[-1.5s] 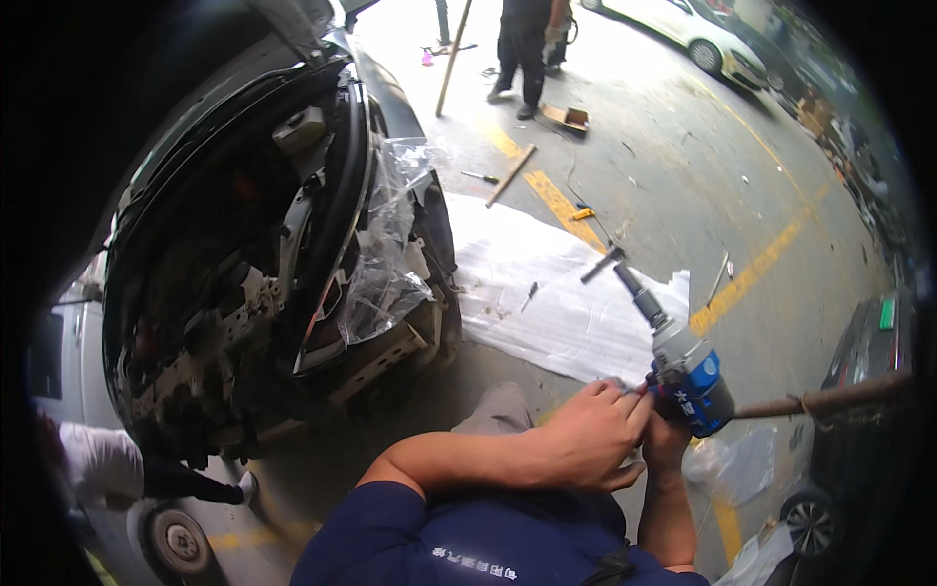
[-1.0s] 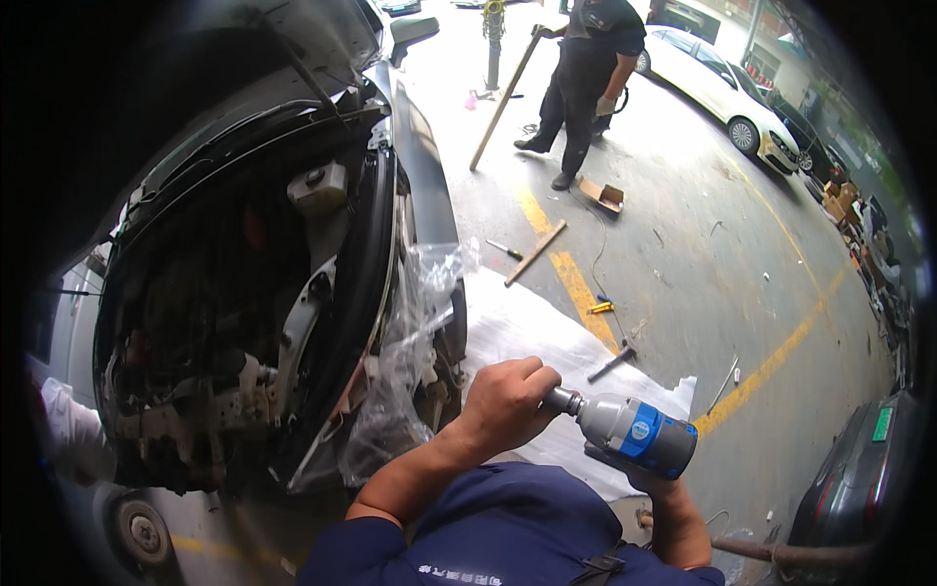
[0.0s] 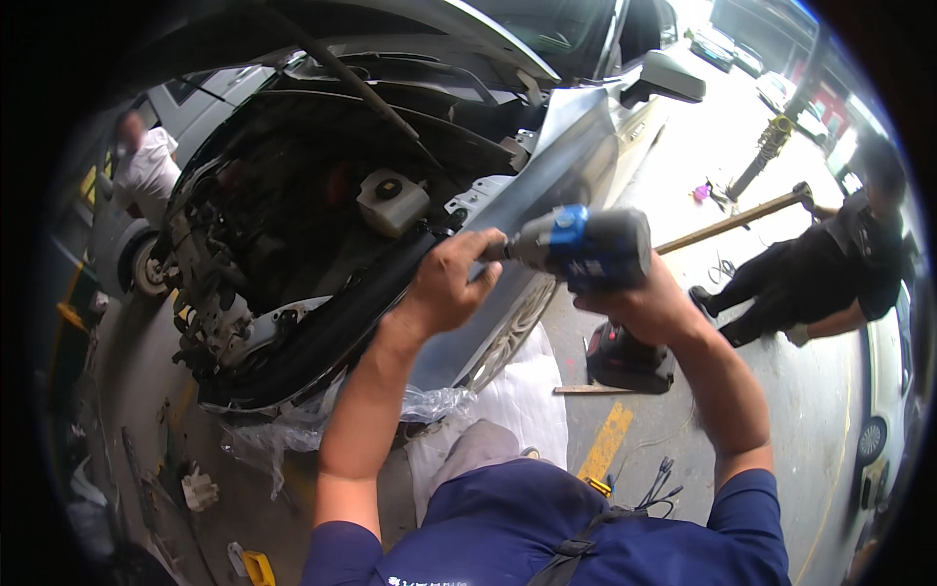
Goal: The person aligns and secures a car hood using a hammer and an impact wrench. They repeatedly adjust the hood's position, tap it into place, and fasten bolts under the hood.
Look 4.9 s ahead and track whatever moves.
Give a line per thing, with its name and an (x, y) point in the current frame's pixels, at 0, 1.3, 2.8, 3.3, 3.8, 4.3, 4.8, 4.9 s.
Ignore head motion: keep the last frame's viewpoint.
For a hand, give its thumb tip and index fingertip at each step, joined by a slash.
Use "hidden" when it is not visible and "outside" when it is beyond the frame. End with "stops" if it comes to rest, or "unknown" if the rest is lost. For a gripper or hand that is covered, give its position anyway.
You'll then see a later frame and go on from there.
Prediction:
blue and black cordless impact wrench: (589, 249) (466, 134) (465, 134) (466, 134) (455, 135) (472, 136) (450, 140) (457, 140)
left hand: (494, 266)/(500, 236) (478, 238)/(463, 190) (481, 239)/(466, 201) (532, 225)/(525, 238) (516, 215)/(513, 230) (519, 215)/(513, 234) (496, 216)/(451, 189) (497, 218)/(453, 189)
right hand: (580, 302)/(575, 259) (495, 163)/(489, 160) (503, 162)/(503, 156) (502, 158)/(503, 154) (497, 154)/(505, 151) (503, 152)/(506, 146) (495, 154)/(491, 150) (495, 157)/(490, 152)

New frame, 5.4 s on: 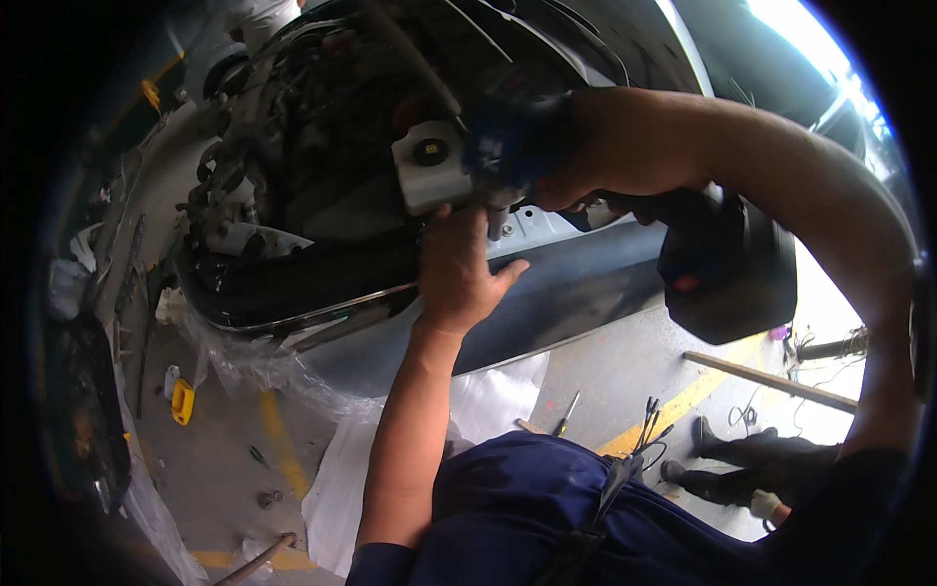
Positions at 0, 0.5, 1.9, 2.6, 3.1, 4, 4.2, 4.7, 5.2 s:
blue and black cordless impact wrench: (512, 139) (466, 148) (470, 134) (628, 152) (633, 188) (542, 142) (528, 127) (591, 135) (666, 137)
left hand: (538, 265)/(504, 198) (502, 253)/(441, 201) (526, 254)/(469, 203) (491, 220)/(474, 193) (461, 218)/(448, 192) (464, 215)/(454, 206) (471, 212)/(462, 209) (473, 212)/(459, 209) (481, 212)/(459, 208)
right hand: (570, 208)/(578, 190) (521, 219)/(535, 199) (524, 212)/(533, 200) (623, 217)/(623, 203) (630, 248)/(632, 237) (578, 209)/(582, 189) (579, 192)/(577, 185) (618, 216)/(611, 186) (691, 205)/(691, 176)

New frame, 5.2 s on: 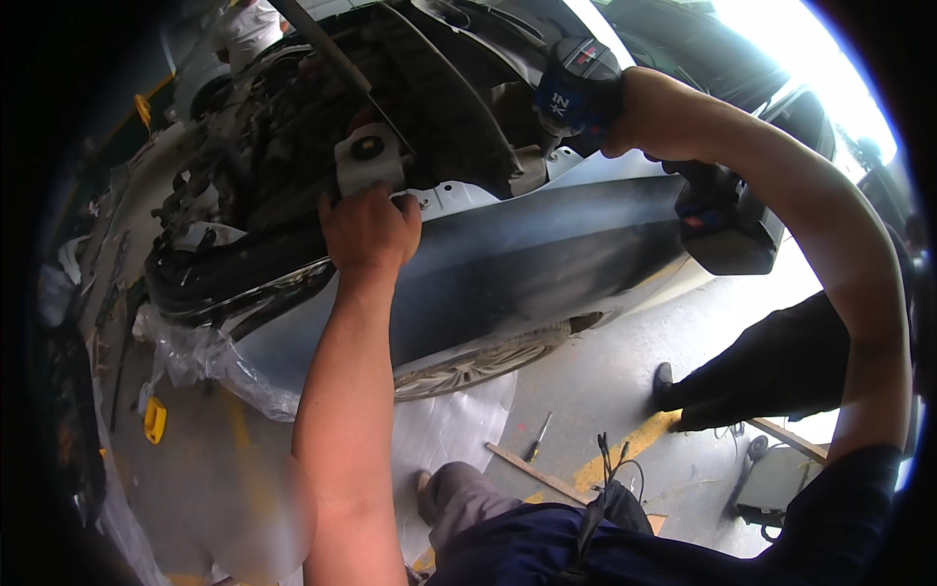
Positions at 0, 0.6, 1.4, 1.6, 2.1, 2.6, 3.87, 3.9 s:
left hand: (405, 198)/(386, 198) (415, 201)/(399, 201) (548, 212)/(549, 208) (567, 222)/(559, 228) (566, 207)/(560, 215) (575, 206)/(566, 214) (642, 193)/(640, 187) (649, 183)/(648, 176)
right hand: (613, 154)/(613, 130) (597, 152)/(600, 139) (593, 151)/(600, 141) (573, 147)/(588, 145) (571, 142)/(589, 138) (581, 132)/(605, 128) (583, 150)/(592, 149) (582, 153)/(590, 151)

